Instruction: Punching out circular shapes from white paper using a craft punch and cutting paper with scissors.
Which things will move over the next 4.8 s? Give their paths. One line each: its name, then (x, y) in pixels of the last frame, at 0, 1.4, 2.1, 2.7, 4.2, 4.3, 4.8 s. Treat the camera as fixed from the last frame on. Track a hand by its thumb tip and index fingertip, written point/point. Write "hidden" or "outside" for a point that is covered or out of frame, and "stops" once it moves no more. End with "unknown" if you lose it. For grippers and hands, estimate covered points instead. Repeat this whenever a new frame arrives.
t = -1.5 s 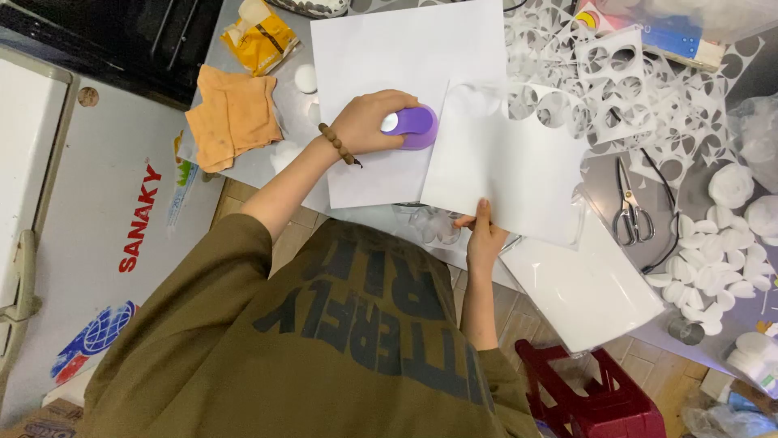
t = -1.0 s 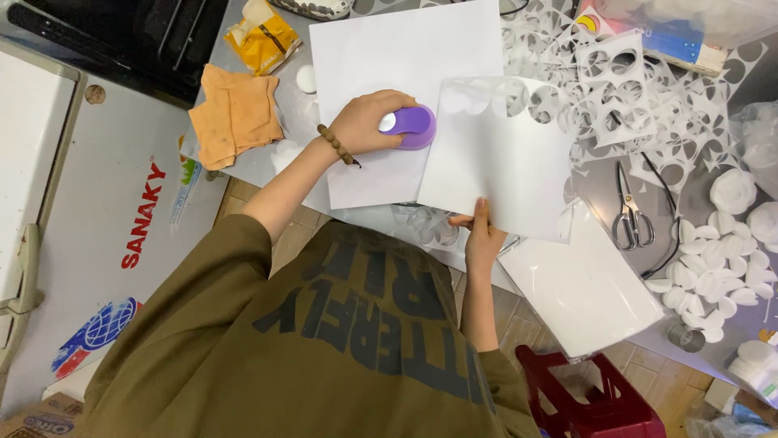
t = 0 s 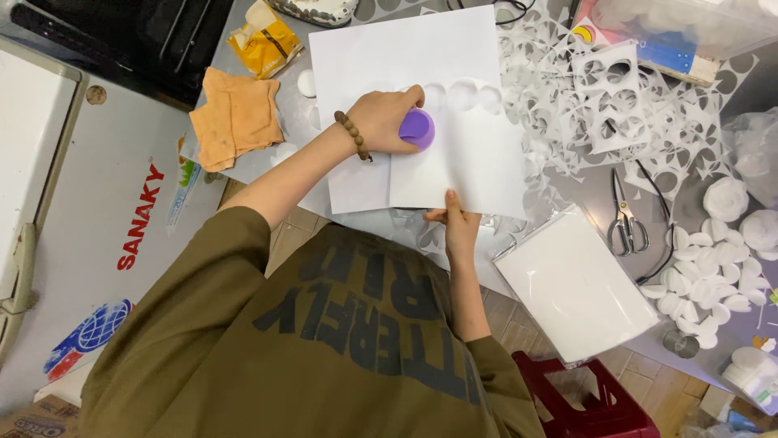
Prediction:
purple craft punch: (413, 128) (421, 114) (419, 115) (424, 111) (417, 114) (416, 114) (398, 129)
white sheet with punched holes: (462, 148) (475, 122) (471, 109) (457, 111) (446, 68) (444, 72) (521, 65)
left hand: (414, 148)/(416, 108) (430, 137)/(427, 70) (430, 135)/(420, 87) (429, 132)/(424, 92) (427, 131)/(418, 104) (425, 132)/(419, 105) (414, 130)/(405, 120)
right hand: (452, 190)/(448, 186) (458, 166)/(453, 166) (458, 153)/(451, 156) (455, 154)/(450, 156) (449, 122)/(444, 132) (448, 121)/(443, 134) (512, 124)/(507, 126)

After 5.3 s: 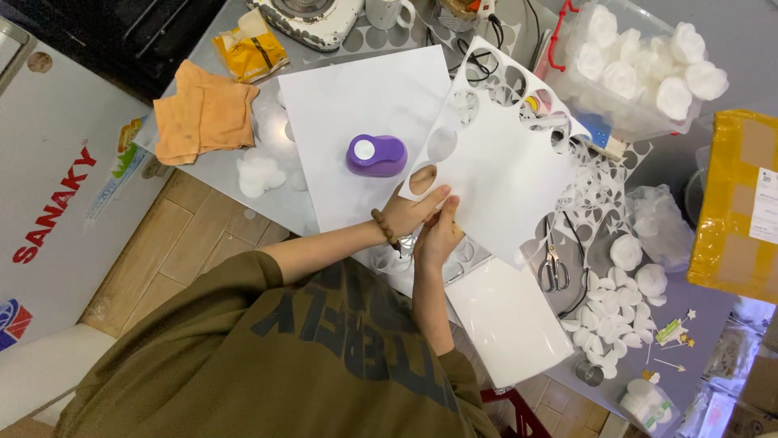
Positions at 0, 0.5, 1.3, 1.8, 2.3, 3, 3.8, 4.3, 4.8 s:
purple craft punch: (376, 155) (376, 155) (376, 155) (376, 155) (402, 140) (417, 130) (416, 128) (414, 135) (413, 135)
white sheet with punched holes: (501, 158) (490, 180) (459, 174) (476, 188) (449, 177) (448, 176) (444, 170) (440, 149) (441, 151)
left hand: (447, 189)/(450, 183) (398, 171)/(411, 165) (401, 143)/(407, 145) (413, 131)/(409, 105) (419, 131)/(411, 121) (422, 147)/(403, 129) (421, 144)/(410, 109) (425, 149)/(409, 115) (421, 148)/(407, 119)
right hand: (456, 200)/(441, 199) (456, 269)/(466, 231) (436, 237)/(449, 223) (445, 220)/(427, 228) (425, 210)/(408, 220) (423, 209)/(405, 223) (426, 215)/(421, 231) (420, 194)/(413, 209) (423, 199)/(414, 216)

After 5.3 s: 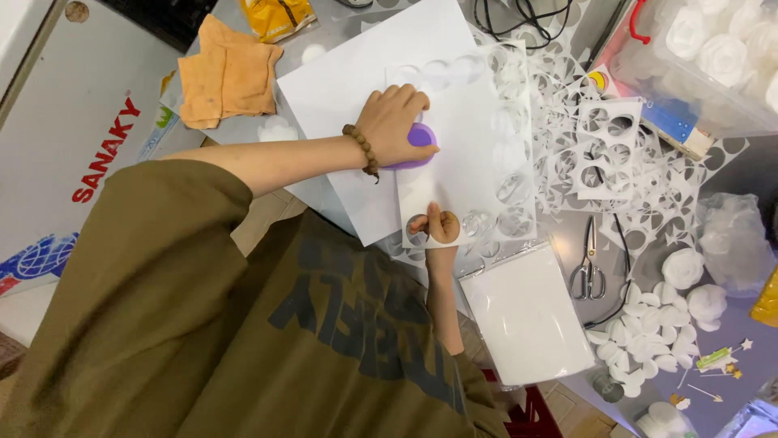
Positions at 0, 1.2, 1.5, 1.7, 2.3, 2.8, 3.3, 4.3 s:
purple craft punch: (417, 141) (416, 145) (414, 150) (405, 161) (359, 161) stops
white sheet with punched holes: (462, 146) (454, 116) (453, 121) (504, 129) (479, 222) (445, 216) (429, 165) (428, 109)
metal scissors: (588, 263) (588, 263) (588, 263) (588, 263) (588, 263) (588, 263) (575, 274) (467, 259)
left hand: (432, 153)/(421, 120) (428, 157)/(415, 127) (428, 158)/(417, 131) (442, 158)/(432, 108) (457, 273)/(463, 247) (462, 252)/(445, 259) (473, 223)/(451, 242) (387, 192)/(393, 208)
right hand: (433, 203)/(425, 221) (431, 173)/(430, 190) (430, 176)/(429, 187) (465, 183)/(461, 192) (471, 271)/(466, 286) (452, 275)/(462, 284) (589, 295)/(602, 286) (432, 320)/(442, 262)

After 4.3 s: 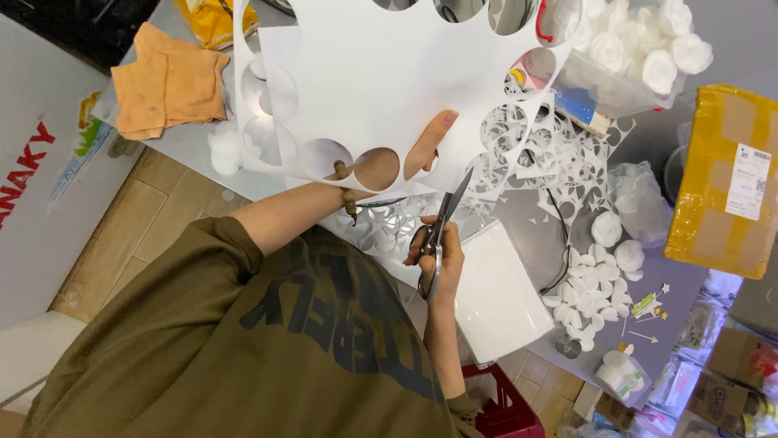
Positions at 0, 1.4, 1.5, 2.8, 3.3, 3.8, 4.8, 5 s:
white sheet with punched holes: (389, 85) (396, 124) (395, 126) (409, 170) (385, 135) (383, 129) (382, 152) (380, 167)
metal scissors: (439, 229) (444, 231) (443, 230) (485, 212) (448, 256) (436, 260) (426, 263) (429, 263)
left hand: (363, 165)/(367, 184) (447, 168)/(453, 194) (443, 173)/(452, 201) (430, 224)/(433, 233) (390, 199)/(351, 200) (378, 197)/(339, 199) (372, 221)/(344, 214) (367, 228)/(370, 217)
right hand: (427, 262)/(423, 220) (422, 224)/(428, 206) (420, 225)/(427, 210) (433, 226)/(451, 203) (449, 298)/(425, 239) (420, 280)/(418, 251) (398, 269)/(412, 249) (403, 271)/(411, 245)

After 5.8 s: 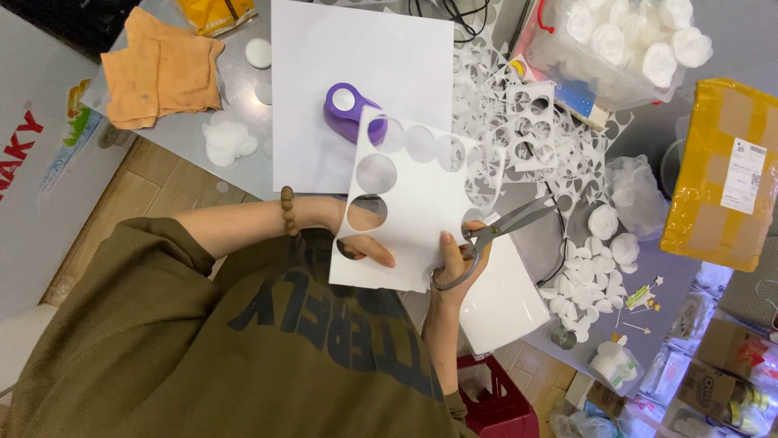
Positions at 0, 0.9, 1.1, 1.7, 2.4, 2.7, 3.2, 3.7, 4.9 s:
white sheet with punched holes: (416, 201) (419, 136) (427, 135) (420, 136) (426, 151) (422, 152) (417, 183) (454, 150) (416, 91)
metal scissors: (483, 236) (457, 241) (439, 264) (428, 259) (475, 198) (499, 208) (547, 229) (549, 243) (455, 217)
left hand: (391, 266)/(379, 260) (406, 161)/(420, 138) (408, 160)/(417, 138) (404, 167)/(412, 158) (407, 186)/(418, 169) (405, 189)/(419, 168) (403, 199)/(417, 182) (427, 206)/(447, 188) (455, 156)/(435, 182)
right hand: (445, 234)/(466, 227) (443, 250)/(451, 225) (422, 247)/(422, 229) (420, 229)/(413, 225) (434, 212)/(436, 203) (429, 205)/(436, 195) (501, 223)/(531, 205) (512, 200)/(537, 222) (438, 235)/(435, 211)

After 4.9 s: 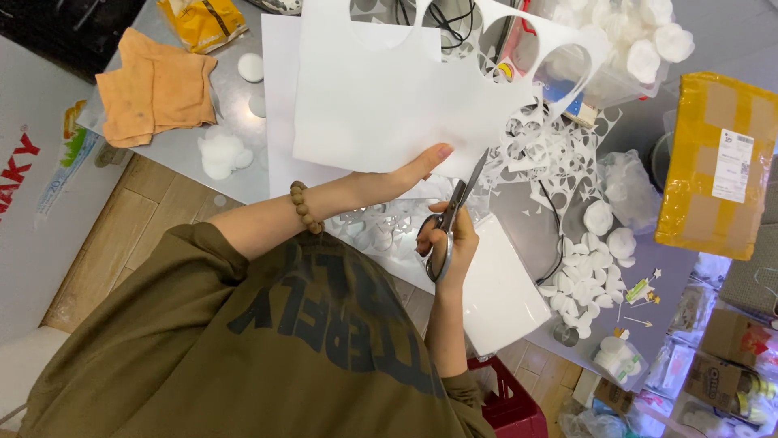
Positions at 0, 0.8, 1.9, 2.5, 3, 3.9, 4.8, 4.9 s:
white sheet with punched holes: (407, 91) (415, 109) (409, 115) (448, 147) (424, 138) (464, 226) (424, 118) (389, 79)
metal scissors: (451, 214) (467, 213) (498, 216) (522, 249) (453, 219) (595, 201) (561, 207) (527, 244)
left hand: (447, 153)/(430, 180) (450, 185)/(436, 217) (425, 183)/(430, 171) (417, 218)/(434, 179) (409, 143)/(402, 130) (446, 214)/(459, 187) (406, 132)/(411, 108) (379, 97)/(378, 74)
right hand: (435, 232)/(432, 210) (441, 204)/(446, 193) (474, 234)/(473, 204) (486, 213)/(504, 228) (437, 195)/(450, 201) (564, 218)/(599, 206) (525, 218)/(553, 171) (511, 273)/(513, 209)

